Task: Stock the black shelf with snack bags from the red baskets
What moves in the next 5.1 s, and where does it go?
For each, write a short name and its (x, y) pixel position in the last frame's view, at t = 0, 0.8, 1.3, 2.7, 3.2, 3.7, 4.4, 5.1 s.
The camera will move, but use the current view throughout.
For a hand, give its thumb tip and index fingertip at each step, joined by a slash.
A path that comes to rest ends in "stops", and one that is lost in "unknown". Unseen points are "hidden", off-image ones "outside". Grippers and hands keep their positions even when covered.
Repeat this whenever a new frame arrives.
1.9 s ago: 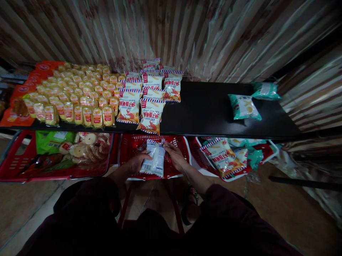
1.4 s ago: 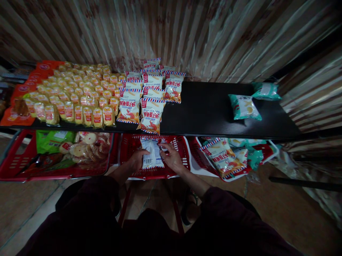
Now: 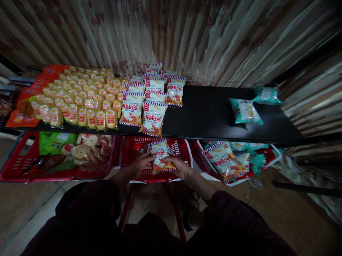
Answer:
white and orange snack bag with striped edges: (161, 156) (170, 166) (186, 147) (182, 99) (178, 100) (178, 100) (176, 98) (172, 98)
left hand: (157, 155)/(156, 156) (167, 168)/(163, 163) (176, 153)/(172, 142) (183, 117)/(176, 102) (181, 116)/(175, 104) stops
right hand: (163, 160)/(159, 155) (173, 175)/(166, 165) (189, 158)/(182, 144) (183, 108)/(185, 98) (180, 107)/(182, 101) (184, 97)/(185, 90) (180, 91)/(179, 88) (177, 91)/(177, 89)

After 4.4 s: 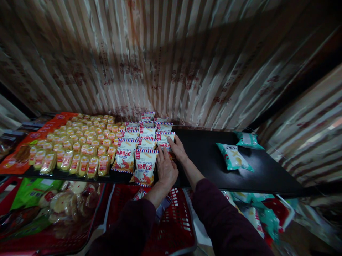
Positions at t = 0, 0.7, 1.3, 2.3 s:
right hand: (168, 138)/(168, 135) (166, 137)/(167, 135) (166, 138)/(170, 134) (166, 145)/(170, 138)

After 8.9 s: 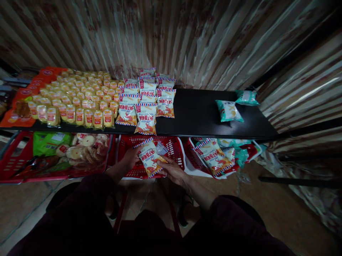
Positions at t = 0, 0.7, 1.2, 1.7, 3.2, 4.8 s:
white and orange snack bag with striped edges: (150, 158) (155, 151) (147, 158) (151, 162) (148, 155) (148, 151)
left hand: (144, 147)/(143, 146) (150, 152)/(150, 151) (150, 150)/(150, 149) (154, 158)/(154, 156) (139, 142)/(138, 143) (141, 149)/(144, 148)
right hand: (156, 162)/(155, 158) (159, 160)/(157, 150) (150, 175)/(149, 155) (160, 149)/(159, 151) (154, 165)/(156, 160) (157, 166)/(159, 161)

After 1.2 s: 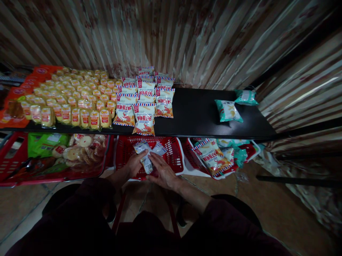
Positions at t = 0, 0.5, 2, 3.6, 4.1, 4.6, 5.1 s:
white and orange snack bag with striped edges: (145, 159) (150, 163) (146, 156) (146, 152) (146, 155) (142, 157) (144, 157)
left hand: (148, 151)/(149, 150) (152, 159)/(153, 156) (137, 142)/(136, 143) (139, 150)/(142, 149) stops
right hand: (148, 176)/(148, 156) (158, 150)/(157, 152) (152, 166)/(154, 161) (156, 167)/(157, 162) (153, 170)/(152, 166) (149, 168)/(149, 167) (151, 163)/(151, 160)

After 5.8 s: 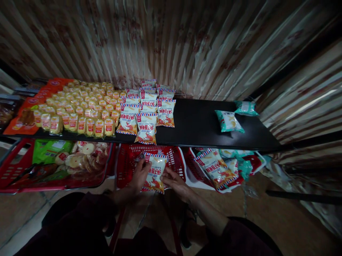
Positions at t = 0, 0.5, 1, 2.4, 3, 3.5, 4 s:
white and orange snack bag with striped edges: (154, 174) (172, 154) (172, 131) (167, 120) stops
left hand: (152, 164)/(150, 160) (168, 157)/(162, 143) (172, 136)/(165, 123) (169, 144)/(170, 127) (168, 143)/(169, 127) (167, 143)/(170, 128) (165, 152)/(174, 144)
right hand: (160, 177)/(158, 170) (182, 158)/(178, 150) (179, 135)/(180, 128) (171, 125)/(174, 117) (170, 126)/(174, 117) (170, 128)/(176, 119) (176, 137)/(175, 131)

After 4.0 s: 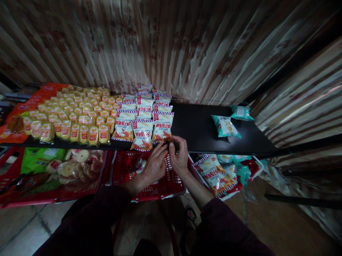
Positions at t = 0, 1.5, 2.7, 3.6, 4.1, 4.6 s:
white and orange snack bag with striped edges: (139, 166) (140, 170) (155, 174) (154, 178) (153, 175) (150, 168)
left hand: (162, 160)/(171, 151) (141, 162)/(141, 163) (152, 179)/(150, 177) (158, 182)/(154, 174) (153, 173)/(152, 171) unknown
right hand: (173, 144)/(171, 137) (143, 167)/(142, 160) (157, 159)/(157, 161) (159, 159)/(160, 163) (161, 159)/(160, 164) (154, 176)/(158, 173)

